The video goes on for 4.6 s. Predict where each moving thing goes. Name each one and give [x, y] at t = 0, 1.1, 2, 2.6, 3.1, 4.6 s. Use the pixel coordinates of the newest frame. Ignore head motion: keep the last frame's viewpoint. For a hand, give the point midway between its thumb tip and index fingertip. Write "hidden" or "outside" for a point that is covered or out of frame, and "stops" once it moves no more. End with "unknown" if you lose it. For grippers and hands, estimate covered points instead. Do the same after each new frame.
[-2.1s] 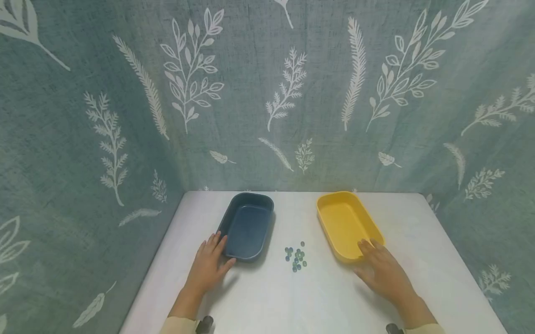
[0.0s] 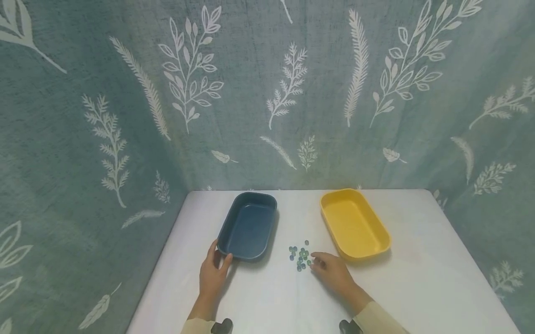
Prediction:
green glass marble: [309, 263] [309, 262] [306, 256] [299, 246] [290, 238] [266, 228]
right hand: [304, 259] [300, 261] [299, 253] [293, 244] [285, 236] [262, 224]

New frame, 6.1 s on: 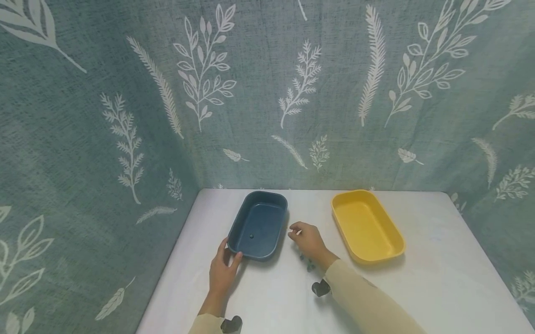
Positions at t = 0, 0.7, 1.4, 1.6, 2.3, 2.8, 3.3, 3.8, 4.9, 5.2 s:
green glass marble: hidden [317, 254] [317, 254] [317, 254] [317, 254] [318, 254] [317, 251] [308, 245] [292, 230] [288, 228]
right hand: [282, 229] [308, 237] [311, 246] [311, 248] [310, 251] [310, 251] [308, 247] [300, 242] [284, 228] [279, 226]

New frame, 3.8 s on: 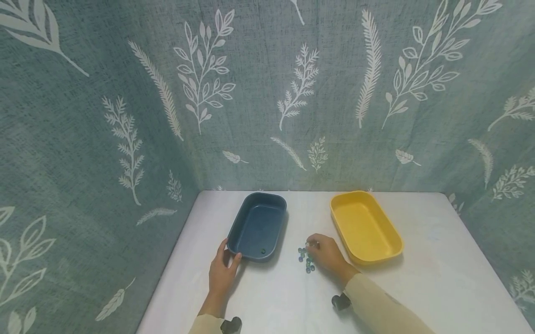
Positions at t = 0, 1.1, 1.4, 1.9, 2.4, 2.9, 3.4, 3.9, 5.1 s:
green glass marble: [307, 245] [290, 230] [286, 228] [280, 227] [281, 224] [284, 222] [261, 246] stops
right hand: [299, 243] [283, 229] [278, 227] [273, 225] [273, 224] [273, 224] [273, 224] [276, 226] [310, 241]

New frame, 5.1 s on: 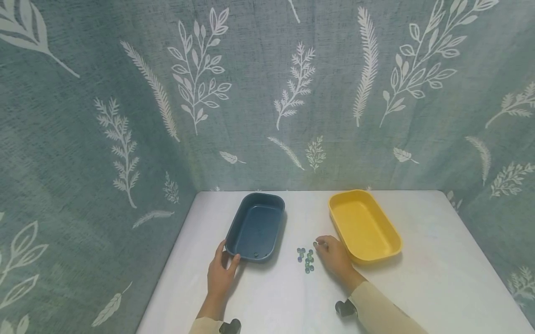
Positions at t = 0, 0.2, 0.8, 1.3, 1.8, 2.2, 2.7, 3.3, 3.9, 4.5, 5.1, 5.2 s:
green glass marble: [315, 244] [315, 244] [315, 244] [315, 245] [312, 240] [304, 235] [295, 229] [284, 227] [279, 227] [274, 226] [249, 241] [249, 241]
right hand: [309, 241] [308, 241] [308, 243] [308, 241] [304, 237] [296, 233] [286, 225] [278, 224] [272, 224] stops

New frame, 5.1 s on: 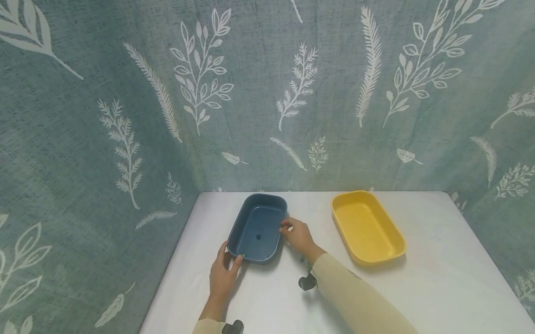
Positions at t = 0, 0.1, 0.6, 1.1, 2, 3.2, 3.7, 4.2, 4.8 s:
green glass marble: [314, 261] [314, 261] [314, 261] [314, 261] [314, 261] [315, 258] [310, 249] [303, 240] [297, 232]
right hand: [273, 226] [274, 226] [292, 225] [305, 239] [306, 257] [307, 254] [302, 246] [295, 237] [289, 228]

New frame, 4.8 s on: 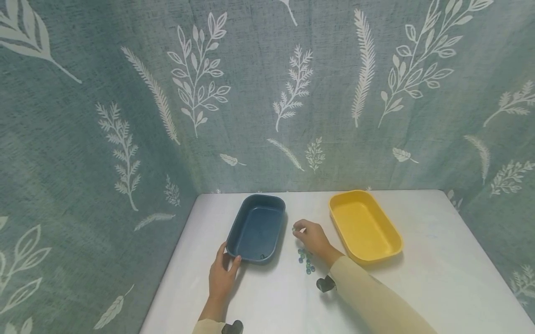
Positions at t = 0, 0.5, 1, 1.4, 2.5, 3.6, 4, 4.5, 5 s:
green glass marble: [294, 231] [287, 227] [280, 225] [275, 224] [246, 237] [246, 237] [246, 237] hidden hidden
right hand: [287, 228] [280, 224] [275, 224] [272, 224] [272, 224] [299, 238] [301, 247] [298, 251] [299, 251]

